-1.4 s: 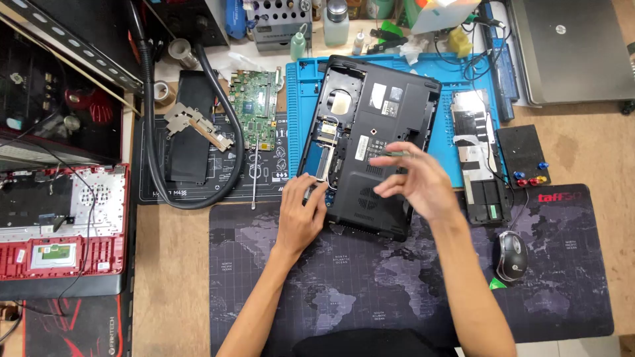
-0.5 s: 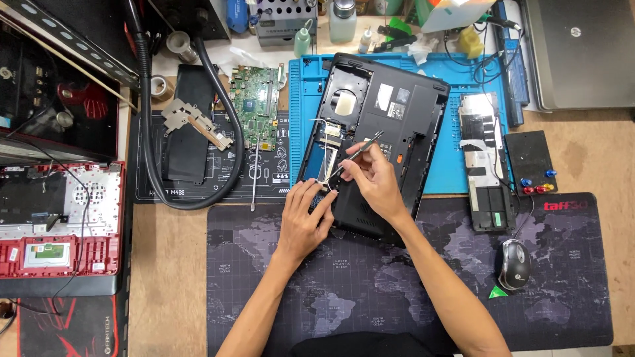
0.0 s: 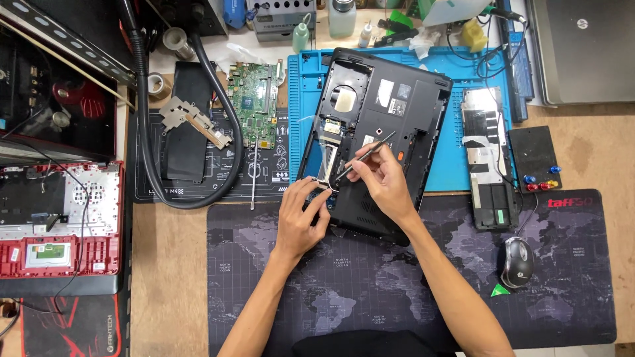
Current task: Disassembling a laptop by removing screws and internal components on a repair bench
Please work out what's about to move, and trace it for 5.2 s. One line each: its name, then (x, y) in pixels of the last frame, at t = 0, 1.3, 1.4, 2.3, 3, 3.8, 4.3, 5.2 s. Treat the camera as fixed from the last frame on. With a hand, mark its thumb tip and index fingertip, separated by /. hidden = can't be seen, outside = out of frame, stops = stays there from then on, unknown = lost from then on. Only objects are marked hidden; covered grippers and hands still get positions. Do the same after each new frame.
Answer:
thin dark metal tweezers: (367, 154) (370, 159) (368, 158) (367, 158) (365, 161) (365, 171) (358, 176) (377, 157)
white and black antenna wires: (325, 164) (356, 167) (356, 167) (355, 167) (355, 168) (353, 185) (349, 182) (357, 166)
left hand: (323, 201)/(330, 191) (325, 201)/(334, 192) (324, 201)/(334, 192) (324, 193)/(326, 185) (330, 187)/(328, 189) stops
right hand: (356, 163)/(357, 153) (356, 167)/(359, 158) (356, 167)/(359, 159) (355, 168)/(356, 159) (353, 169)/(356, 161) (351, 179)/(353, 174) (346, 184)/(346, 177) (365, 164)/(368, 154)

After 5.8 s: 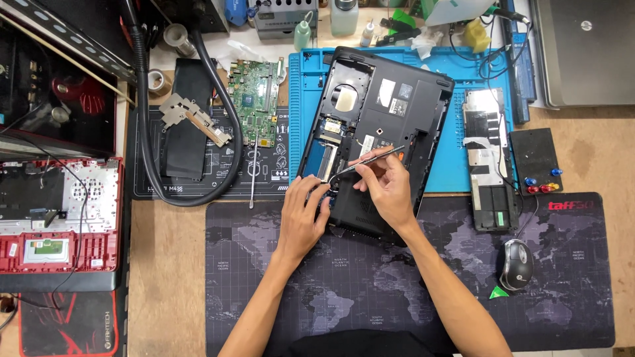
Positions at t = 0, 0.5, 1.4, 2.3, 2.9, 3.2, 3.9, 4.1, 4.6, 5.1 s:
thin dark metal tweezers: (371, 160) (370, 158) (373, 154) (378, 156) (374, 155) (373, 157) (373, 158) (374, 157) (388, 151) (395, 131)
white and black antenna wires: (357, 165) (356, 163) (355, 159) (354, 148) (354, 145) (351, 146) (352, 143) (348, 142) stops
left hand: (328, 197)/(329, 185) (332, 192)/(334, 179) (326, 188)/(334, 177) (325, 188)/(333, 178) (328, 179)/(330, 175) (327, 176)/(327, 176) (333, 174)/(329, 176) (333, 174)/(330, 175) (328, 169)/(327, 173) (331, 172)/(335, 164)
right hand: (358, 166)/(363, 160) (357, 163)/(362, 158) (358, 158)/(361, 154) (362, 159)/(367, 155) (358, 160)/(363, 155) (359, 159)/(364, 155) (358, 160)/(362, 156) (359, 159)/(363, 156) (377, 153)/(382, 146) (383, 134)/(389, 128)

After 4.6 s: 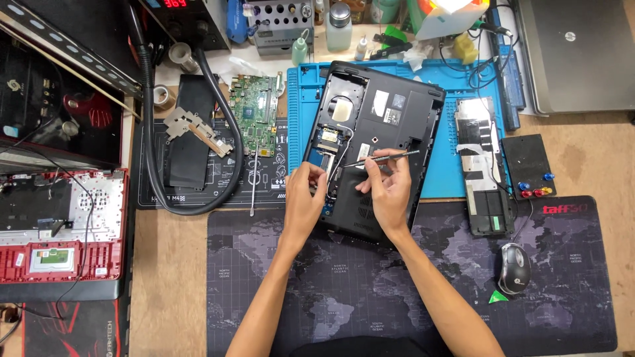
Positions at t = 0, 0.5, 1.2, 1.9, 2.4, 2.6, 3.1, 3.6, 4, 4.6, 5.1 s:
thin dark metal tweezers: (382, 158) (388, 139) (375, 129) (375, 132) (374, 132) (374, 131) (374, 131) (381, 131) (389, 133) stops
left hand: (326, 177)/(325, 180) (328, 179)/(332, 172) (327, 178)/(332, 177) (331, 167)/(330, 165) (329, 164)/(330, 165) (332, 168)/(330, 166) (331, 165)/(330, 165) stops
right hand: (372, 160)/(377, 153) (377, 141)/(383, 136) (362, 132)/(369, 127) (363, 135)/(368, 130) (361, 135)/(365, 129) (361, 135)/(365, 131) (362, 135)/(367, 131) (367, 134)/(371, 130) (374, 135)/(379, 131) stops

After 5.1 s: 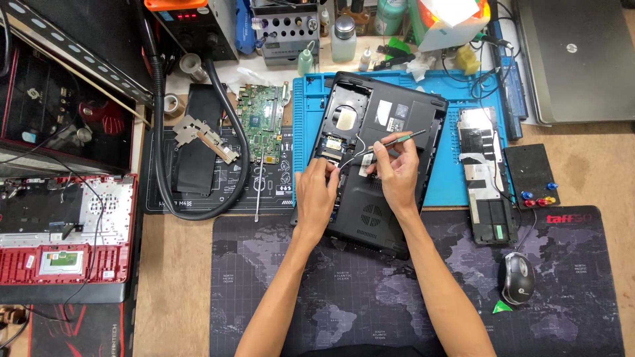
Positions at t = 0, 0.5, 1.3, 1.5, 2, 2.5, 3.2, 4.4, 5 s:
white and black antenna wires: (357, 155) (359, 153) (359, 154) (359, 154) (359, 155) (358, 154) (348, 152) (343, 147) (345, 145)
left hand: (338, 170)/(335, 174) (340, 171)/(334, 171) (339, 169)/(334, 171) (339, 169)/(333, 171) (338, 168)/(333, 171) (337, 168)/(333, 171) (338, 169)/(334, 171) (341, 158)/(334, 166) (343, 153)/(331, 138)
right hand: (379, 143)/(384, 141) (379, 142)/(384, 142) (379, 143)/(384, 142) (379, 143)/(384, 142) (379, 143)/(384, 143) (378, 143)/(383, 143) (367, 146)/(373, 144) (368, 142)/(371, 138) (380, 140)/(384, 132)

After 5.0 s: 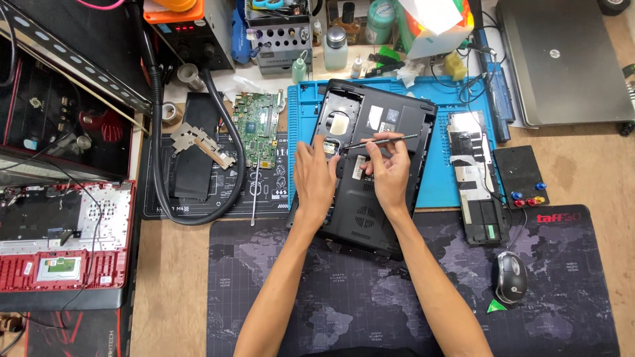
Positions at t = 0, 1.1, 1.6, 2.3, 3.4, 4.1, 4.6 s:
thin dark metal tweezers: (381, 141) (376, 142) (373, 145) (386, 146) (332, 120) (327, 123) (352, 122)
right hand: (372, 143)/(376, 136) (363, 145)/(366, 143) (361, 146)/(360, 145) (384, 137)/(374, 134) (331, 142)/(333, 136) (329, 141)/(334, 137) (362, 141)/(368, 136)

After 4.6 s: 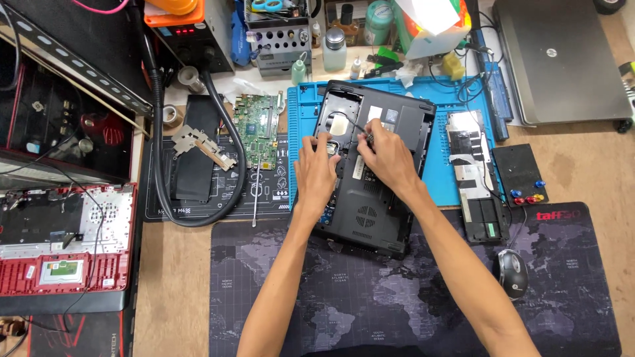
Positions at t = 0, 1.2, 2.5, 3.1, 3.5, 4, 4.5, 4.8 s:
thin dark metal tweezers: (352, 122) (351, 146) (356, 174) (355, 172) (357, 171) (364, 166) (359, 172) (359, 171)
white and black antenna wires: (336, 148) (337, 147) (334, 177) (334, 176) (333, 177) (343, 167) (336, 176) (336, 176)
left hand: (337, 158)/(330, 141) (339, 156)/(333, 144) (336, 145)/(339, 139) (341, 150)/(343, 143) (340, 154)/(343, 148) (338, 152)/(339, 152) stops
right hand: (362, 141)/(367, 135) (344, 149)/(348, 137) (343, 166)/(342, 164) (342, 164)/(342, 163) (342, 164)/(343, 164) (351, 157)/(347, 160) (345, 164)/(342, 163) (344, 164)/(341, 164)

